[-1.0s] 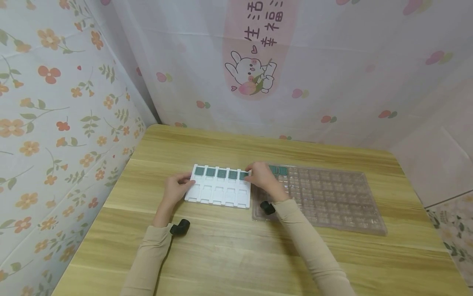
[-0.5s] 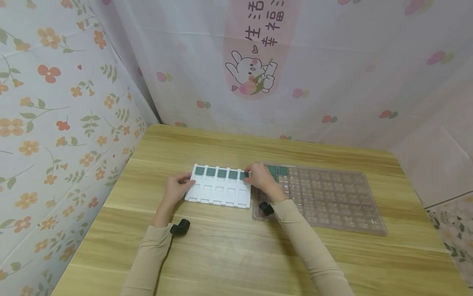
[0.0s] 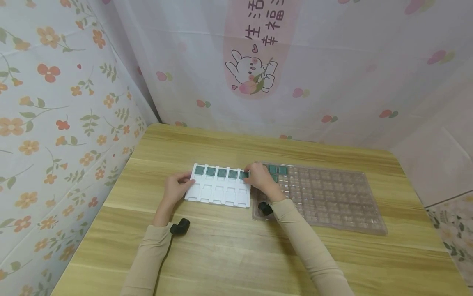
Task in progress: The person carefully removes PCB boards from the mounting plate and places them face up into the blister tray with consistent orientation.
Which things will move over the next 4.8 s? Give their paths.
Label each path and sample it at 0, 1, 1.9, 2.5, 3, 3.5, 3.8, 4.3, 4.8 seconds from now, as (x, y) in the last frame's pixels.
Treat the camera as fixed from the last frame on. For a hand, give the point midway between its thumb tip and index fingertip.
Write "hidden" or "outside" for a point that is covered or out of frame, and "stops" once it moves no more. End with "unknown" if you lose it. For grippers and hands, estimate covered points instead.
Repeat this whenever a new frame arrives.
small green square PCB: (244, 175) (249, 175) (257, 175) (265, 176) (270, 176) (274, 177) (277, 177) (281, 178) (282, 178)
right hand: (246, 177) (251, 177) (260, 178) (268, 178) (273, 178) (280, 179) (282, 179) (286, 179) (288, 180)

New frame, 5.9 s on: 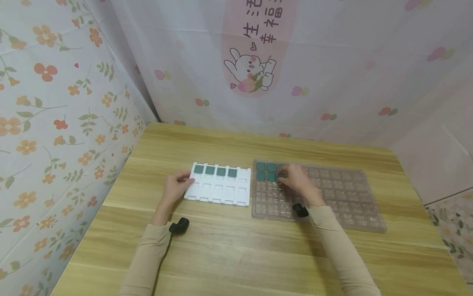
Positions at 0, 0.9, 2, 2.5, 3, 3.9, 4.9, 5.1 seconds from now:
right hand: (281, 177) (267, 175) (245, 173) (237, 173) (234, 174) (235, 173) (241, 173) (243, 174)

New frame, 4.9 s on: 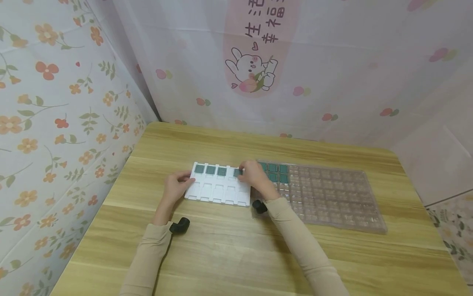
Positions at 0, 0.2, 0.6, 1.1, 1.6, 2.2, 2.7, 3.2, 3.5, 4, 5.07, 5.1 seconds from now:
small green square PCB: (238, 173) (241, 173) (246, 174) (254, 178) (259, 182) (261, 184) (261, 185) (261, 185) (261, 185) hidden hidden hidden
right hand: (241, 173) (244, 174) (248, 176) (256, 180) (262, 184) (265, 186) (265, 186) (265, 187) (264, 186) (260, 182) (242, 176) (241, 175)

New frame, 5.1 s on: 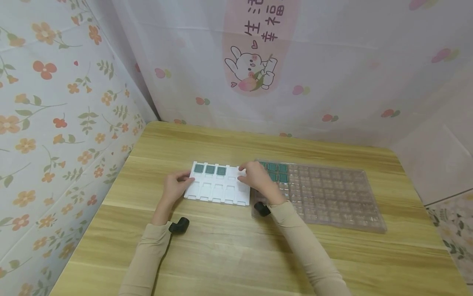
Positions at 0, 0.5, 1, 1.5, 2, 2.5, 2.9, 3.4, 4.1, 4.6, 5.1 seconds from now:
small green square PCB: (221, 170) (221, 170) (221, 170) (221, 170) (221, 170) (222, 170) (222, 170) (223, 172) (229, 173) (236, 175) (243, 177)
right hand: (241, 175) (232, 173) (227, 172) (223, 170) (224, 172) (224, 172) (224, 172) (226, 173) (232, 175) (239, 176) (246, 178)

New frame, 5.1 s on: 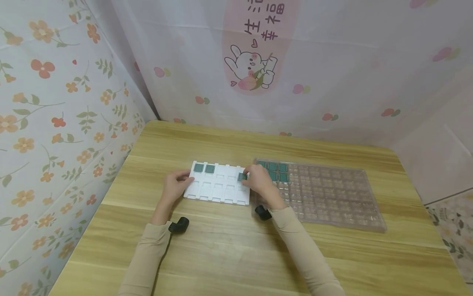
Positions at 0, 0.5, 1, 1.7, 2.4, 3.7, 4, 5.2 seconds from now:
small green square PCB: (242, 177) (251, 179) (262, 181) (270, 184) stops
right hand: (245, 178) (253, 181) (266, 183) (275, 185) (276, 186) (276, 186) (272, 184) (250, 178)

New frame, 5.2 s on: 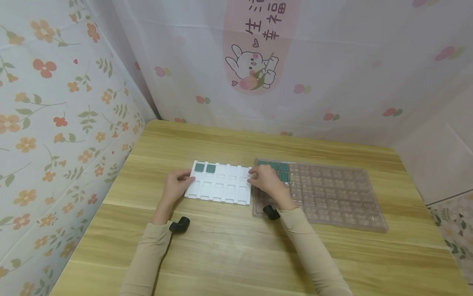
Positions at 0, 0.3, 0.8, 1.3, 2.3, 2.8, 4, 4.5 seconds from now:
right hand: (250, 178) (245, 176) (237, 174) (232, 173) (223, 169) (219, 168) (214, 170) (214, 171)

